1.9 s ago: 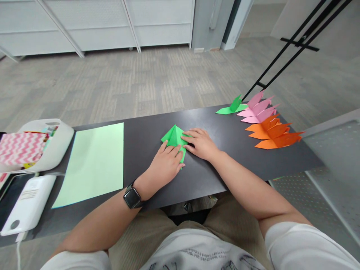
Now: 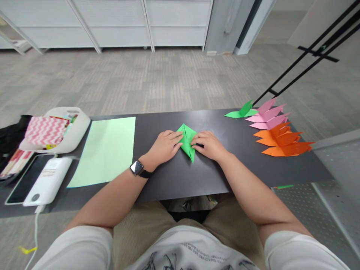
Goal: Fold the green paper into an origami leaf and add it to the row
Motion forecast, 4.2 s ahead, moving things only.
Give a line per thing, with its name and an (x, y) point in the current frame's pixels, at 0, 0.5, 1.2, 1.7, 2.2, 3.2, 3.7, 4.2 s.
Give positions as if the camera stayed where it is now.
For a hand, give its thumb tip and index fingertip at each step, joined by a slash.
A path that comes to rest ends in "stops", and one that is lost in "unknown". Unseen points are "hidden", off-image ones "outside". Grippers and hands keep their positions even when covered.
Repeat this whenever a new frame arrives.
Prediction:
left hand: (182, 144)/(185, 138) (184, 146)/(185, 139) (186, 150)/(187, 138) (187, 153)/(186, 135) (193, 167)/(192, 142) (190, 166)/(192, 163) (186, 167)/(191, 160) (187, 172)/(193, 163)
right hand: (193, 146)/(191, 147) (193, 147)/(188, 145) (190, 145)/(185, 139) (191, 145)/(185, 143) (190, 145)/(186, 141) (194, 143)/(190, 138) stops

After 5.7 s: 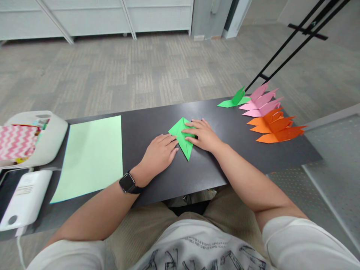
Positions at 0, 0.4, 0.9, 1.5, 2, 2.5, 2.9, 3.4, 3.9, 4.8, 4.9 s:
green folded origami paper: (183, 136) (183, 136) (183, 135) (183, 135) (183, 136) (183, 136) (183, 136) (179, 138) (180, 142) stops
left hand: (177, 148)/(179, 143) (176, 151)/(181, 143) (179, 160)/(182, 148) (182, 169)/(186, 156) (181, 179)/(188, 162) (180, 178)/(188, 162) (182, 171)/(186, 156) (178, 149)/(179, 143) (180, 151)/(178, 139) (181, 155)/(178, 134) (181, 155)/(179, 133)

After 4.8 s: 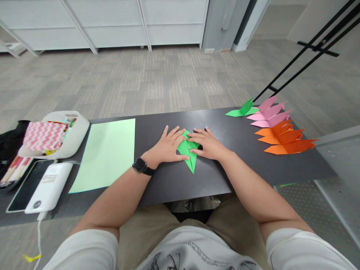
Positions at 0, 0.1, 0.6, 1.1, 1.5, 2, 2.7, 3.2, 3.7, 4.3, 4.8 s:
green folded origami paper: (188, 149) (188, 149) (189, 149) (192, 143) (190, 140) (192, 136) (190, 145) stops
left hand: (188, 159)/(187, 139) (188, 159)/(187, 138) (189, 159)/(188, 137) (188, 149)/(186, 138) (189, 151)/(189, 141) (186, 138)/(188, 138) (185, 144)/(182, 132) (183, 154)/(188, 152) (173, 152)/(185, 155) (178, 151)/(182, 154) (183, 152)/(185, 153)
right hand: (192, 151)/(186, 142) (192, 151)/(186, 141) (194, 158)/(188, 147) (197, 148)/(194, 140) (198, 149)/(193, 145) (221, 122)/(210, 122) (198, 141)/(197, 133) (195, 152)/(190, 150) (194, 153)/(189, 151) (197, 150)/(189, 149) (196, 154)/(190, 150)

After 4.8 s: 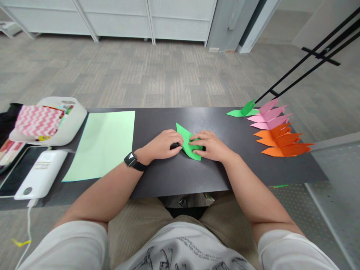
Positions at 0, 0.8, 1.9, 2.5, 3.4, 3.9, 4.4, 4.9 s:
green folded origami paper: (188, 143) (186, 141) (186, 141) (184, 140) stops
left hand: (182, 147)/(183, 148) (180, 142)/(177, 142) (181, 142)/(174, 141) (182, 160)/(186, 150) (182, 163)/(182, 150) (181, 162)/(181, 150) (181, 163)/(181, 150) (178, 159)/(179, 147)
right hand: (194, 151)/(188, 146) (190, 158)/(187, 147) (192, 157)/(186, 155) (192, 157)/(186, 154) (188, 156)/(183, 149) stops

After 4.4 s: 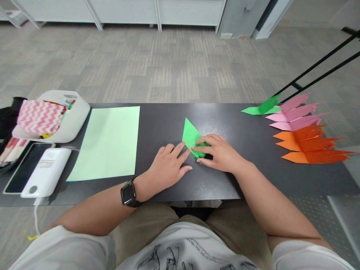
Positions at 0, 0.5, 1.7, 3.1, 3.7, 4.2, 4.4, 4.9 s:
left hand: (190, 167)/(190, 151) (186, 162)/(187, 148) (178, 147)/(177, 137) (187, 160)/(192, 152) stops
right hand: (197, 160)/(193, 151) (198, 161)/(192, 154) (197, 162)/(191, 153) (198, 163)/(194, 158) (202, 163)/(196, 162) (206, 168)/(201, 169) (205, 163)/(198, 161) (203, 165)/(198, 165)

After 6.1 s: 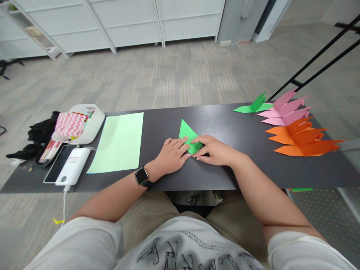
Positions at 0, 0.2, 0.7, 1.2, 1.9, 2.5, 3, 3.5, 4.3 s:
left hand: (189, 154)/(188, 148) (191, 150)/(189, 142) (189, 153)/(189, 146) (189, 153)/(189, 146) (188, 153)/(192, 147) (188, 153)/(193, 149) (186, 153)/(193, 147) (191, 153)/(195, 147) (191, 152)/(196, 146)
right hand: (197, 159)/(193, 159) (202, 145)/(196, 145) (205, 142)/(195, 138) (207, 140)/(195, 136) (200, 141)/(195, 140) (197, 139)/(196, 141) (197, 139)/(195, 138) (195, 139)/(194, 138) (201, 141)/(196, 143)

